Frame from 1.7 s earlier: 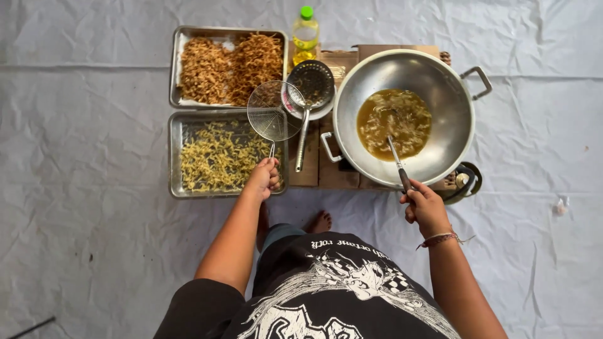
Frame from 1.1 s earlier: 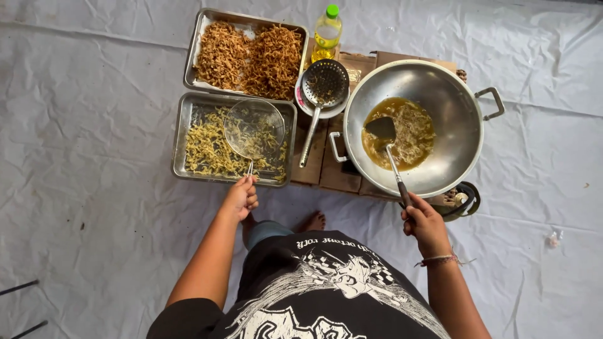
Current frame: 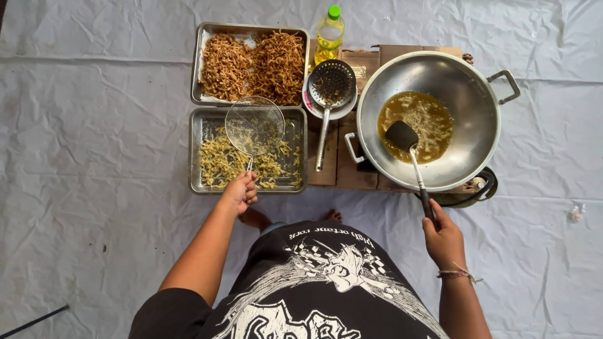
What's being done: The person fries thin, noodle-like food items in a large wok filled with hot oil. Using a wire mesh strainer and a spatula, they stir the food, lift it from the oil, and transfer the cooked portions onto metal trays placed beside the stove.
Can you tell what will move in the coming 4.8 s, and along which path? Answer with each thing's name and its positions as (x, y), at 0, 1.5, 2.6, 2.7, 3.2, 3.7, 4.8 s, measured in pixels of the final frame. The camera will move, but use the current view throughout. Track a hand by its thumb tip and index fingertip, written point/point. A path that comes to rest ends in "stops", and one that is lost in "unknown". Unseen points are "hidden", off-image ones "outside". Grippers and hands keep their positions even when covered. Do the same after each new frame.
black spatula with metal shaft: (416, 167) (460, 144) (414, 153) (412, 151) (415, 161) (422, 170) (453, 139)
left hand: (250, 172)/(254, 175) (250, 174)/(254, 178) (252, 179)/(256, 183) (253, 179)/(256, 183) (251, 179)/(255, 182) (254, 174)/(258, 178) (264, 176)/(269, 179)
right hand: (427, 220)/(432, 201) (459, 189)/(467, 173) (430, 196)/(431, 182) (430, 196)/(430, 182) (433, 212)/(435, 194) (435, 220)/(439, 202) (464, 185)/(467, 167)

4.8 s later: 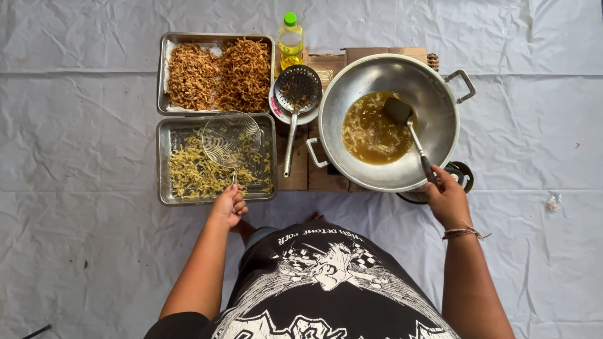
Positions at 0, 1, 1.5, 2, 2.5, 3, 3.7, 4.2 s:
wire mesh strainer: (232, 142) (235, 150) (228, 150) (230, 146) (227, 146) (228, 145) (225, 141) (214, 126)
black spatula with metal shaft: (416, 139) (401, 128) (384, 145) (380, 167) (438, 141) (436, 148) (392, 164) (366, 155)
left hand: (235, 184)/(240, 187) (240, 191)/(244, 194) (235, 192)/(239, 194) (235, 188)/(239, 191) (232, 188)/(236, 191) (232, 187)/(237, 191) (227, 183)/(231, 187) (212, 174)/(215, 178)
right hand: (427, 184)/(431, 167) (411, 168)/(415, 154) (401, 187)/(401, 172) (405, 206)/(401, 193) (446, 188)/(450, 168) (448, 194)/(451, 176) (406, 207)/(409, 194) (376, 192)/(376, 183)

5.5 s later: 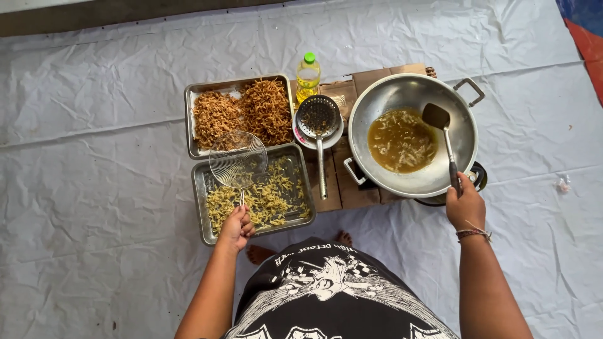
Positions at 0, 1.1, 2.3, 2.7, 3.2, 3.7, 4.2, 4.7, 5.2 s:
wire mesh strainer: (238, 162) (246, 166) (259, 164) (250, 155) (234, 140) (281, 115) (282, 117) (272, 134) (256, 154)
black spatula with metal shaft: (448, 146) (411, 143) (431, 169) (430, 169) (429, 170) (429, 170) (428, 171) (447, 154) (451, 145)
left hand: (243, 205)/(247, 208) (251, 208)/(256, 211) (253, 200)/(267, 210) (260, 195)/(264, 205) (272, 179)/(265, 185) (241, 179)/(280, 188) (243, 179)/(281, 189) (250, 180)/(275, 196) (253, 193)/(267, 206)
right hand: (451, 187)/(457, 173) (430, 175)/(430, 165) (457, 209)/(455, 191) (456, 211)/(454, 193) (453, 213)/(453, 196) (452, 213)/(453, 196) (452, 213)/(453, 196) (464, 200)/(464, 179) (463, 189)/(466, 170)

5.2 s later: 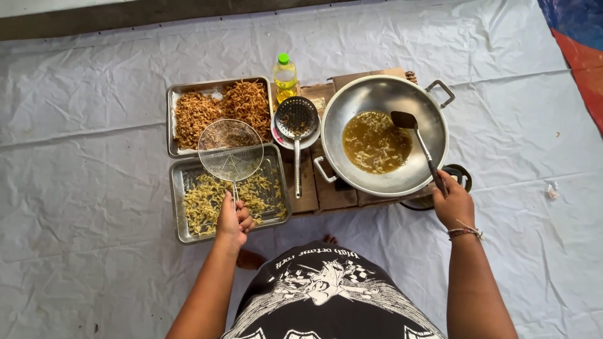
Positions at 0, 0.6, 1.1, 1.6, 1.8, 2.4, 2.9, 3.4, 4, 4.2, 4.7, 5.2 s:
wire mesh strainer: (231, 153) (232, 152) (235, 154) (233, 155) (233, 156) (235, 153) (239, 82) (246, 102) (216, 146) (208, 155) (191, 157) (188, 158)
black spatula with metal shaft: (422, 145) (422, 164) (404, 172) (385, 176) (381, 177) (386, 159) (409, 145) (419, 136) (389, 142) (381, 149) (376, 167) (386, 175)
left hand: (226, 192)/(240, 205) (229, 191)/(240, 203) (233, 192)/(243, 204) (231, 193)/(242, 205) (231, 194)/(242, 205) (226, 189)/(242, 204) (201, 154)/(244, 161) (218, 164)/(255, 173) (209, 198)/(236, 207) (202, 203)/(228, 212) (180, 203)/(203, 216) (153, 210)/(191, 221)
right hand: (434, 189)/(437, 171) (434, 204)/(438, 191) (421, 211)/(423, 202) (407, 207)/(406, 200) (405, 204)/(401, 199) (404, 195)/(405, 185) (424, 187)/(426, 174) (436, 175)/(438, 162) (411, 175)/(410, 165) (407, 180)/(404, 172) (405, 199)/(396, 190) (406, 218)/(408, 204)

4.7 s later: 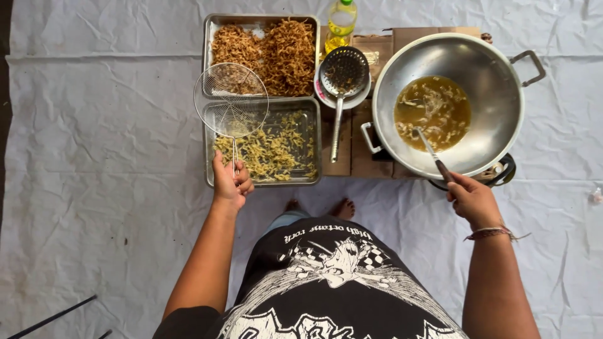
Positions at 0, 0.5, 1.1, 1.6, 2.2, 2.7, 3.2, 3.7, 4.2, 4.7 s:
wire mesh strainer: (232, 104) (229, 105) (259, 106) (281, 101) (307, 97) (284, 86) (296, 55) (392, 73) (434, 102) (396, 90)
black spatula with metal shaft: (427, 145) (436, 156) (440, 161) (472, 151) (478, 146) (484, 145) (486, 145) (484, 145) (485, 142) (492, 121)
left hand: (217, 151)/(238, 167) (190, 154)/(226, 170) (220, 141)/(241, 169) (245, 140)/(269, 164) (261, 142)/(297, 160) (292, 148)/(313, 151) (319, 152)/(338, 139) (305, 136)/(345, 162) (324, 123)/(355, 166) (307, 111)/(337, 154)
right hand: (451, 185)/(443, 173) (449, 206)/(454, 190) (446, 209)/(452, 195) (483, 203)/(490, 184) (493, 197)/(496, 178) (501, 195)/(503, 175) (507, 195)/(508, 174) (505, 194)/(506, 173) (503, 192)/(506, 172) (496, 168)/(502, 150)

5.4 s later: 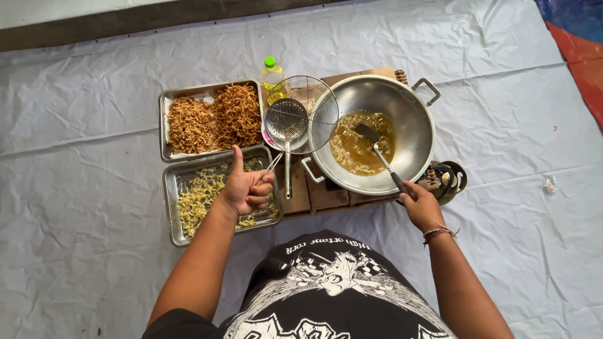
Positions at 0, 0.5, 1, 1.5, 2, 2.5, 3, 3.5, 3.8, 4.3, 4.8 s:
wire mesh strainer: (298, 118) (291, 125) (278, 143) (283, 146) (288, 142) (287, 112) (288, 110) (263, 130) (254, 137) (247, 136) (243, 140)
black spatula with metal shaft: (383, 159) (382, 159) (385, 165) (394, 158) (407, 143) (413, 118) (401, 121) (381, 140) (380, 154) (381, 165) (378, 161)
left hand: (229, 149)/(264, 180) (225, 158)/(260, 189) (229, 181)/(262, 205) (239, 185)/(271, 208) (250, 185)/(283, 204) (256, 165)/(290, 181) (259, 165)/(292, 180) (239, 177)/(268, 195) (233, 180)/(259, 199) (229, 180)/(248, 200) (224, 182)/(241, 202)
right hand: (400, 194)/(402, 181) (402, 200)/(404, 183) (410, 208)/(408, 189) (420, 202)/(418, 184) (432, 184)/(430, 166) (437, 160)/(437, 141) (427, 158)/(426, 142) (408, 176)/(408, 163) (403, 190)/(404, 176) (400, 205)/(404, 189) (395, 201)/(397, 186)

